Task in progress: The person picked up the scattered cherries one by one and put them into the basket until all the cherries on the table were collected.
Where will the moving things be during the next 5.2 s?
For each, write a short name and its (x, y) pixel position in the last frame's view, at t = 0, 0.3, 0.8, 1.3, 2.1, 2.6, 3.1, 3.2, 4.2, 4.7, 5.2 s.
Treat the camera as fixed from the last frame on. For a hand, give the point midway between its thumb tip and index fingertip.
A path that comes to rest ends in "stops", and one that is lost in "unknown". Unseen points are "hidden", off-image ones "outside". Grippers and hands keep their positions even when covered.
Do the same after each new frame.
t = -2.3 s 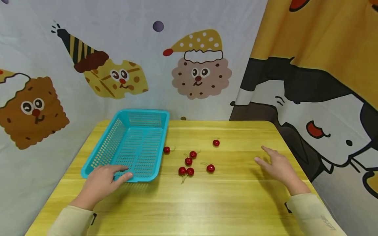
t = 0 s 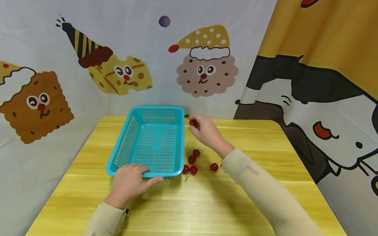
red cherry: (193, 123) (160, 143) hidden hidden hidden hidden hidden hidden (166, 152) stops
right hand: (189, 125) (157, 145) (163, 154) (164, 156) (160, 156) (160, 156) (159, 155) (159, 154) (165, 142) (190, 148) (187, 169)

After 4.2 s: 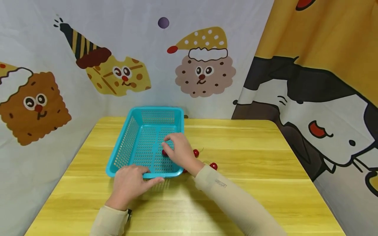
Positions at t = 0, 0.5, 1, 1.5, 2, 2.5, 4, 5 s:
red cherry: hidden (192, 169) (192, 169) (188, 172) (188, 173) (189, 175) (188, 144) (182, 137)
right hand: (164, 142) (189, 148) (186, 169) (186, 174) (186, 175) (187, 176) (186, 144) (179, 137)

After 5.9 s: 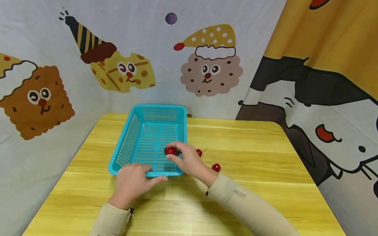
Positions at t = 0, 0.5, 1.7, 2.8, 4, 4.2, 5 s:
red cherry: (171, 151) (168, 161) (150, 167) stops
right hand: (166, 154) (163, 165) (163, 163) (163, 164) (163, 164) (164, 163) (212, 149)

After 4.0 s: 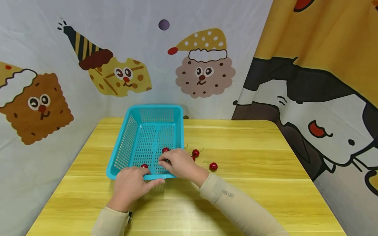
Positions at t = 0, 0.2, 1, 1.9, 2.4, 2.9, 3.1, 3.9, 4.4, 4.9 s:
red cherry: (213, 167) (213, 167) (213, 167) (190, 138) (161, 157) (163, 162) (164, 163) hidden hidden (167, 171)
right hand: (160, 163) (161, 162) (207, 148) (187, 138) (156, 159) (161, 165) (163, 166) (162, 165) (159, 164) (171, 136)

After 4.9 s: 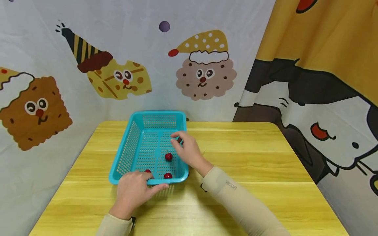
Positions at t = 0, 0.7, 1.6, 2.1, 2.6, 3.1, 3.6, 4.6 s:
red cherry: hidden hidden hidden (192, 133) (167, 152) (168, 156) stops
right hand: (171, 140) (186, 141) (186, 155) (188, 133) (162, 151) (162, 157) stops

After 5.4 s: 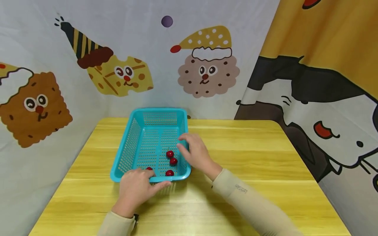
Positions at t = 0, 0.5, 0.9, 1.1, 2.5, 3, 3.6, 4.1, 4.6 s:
right hand: (179, 143) (188, 168) (186, 178) (186, 177) (165, 164) (164, 165) (172, 148) (194, 153) (199, 161)

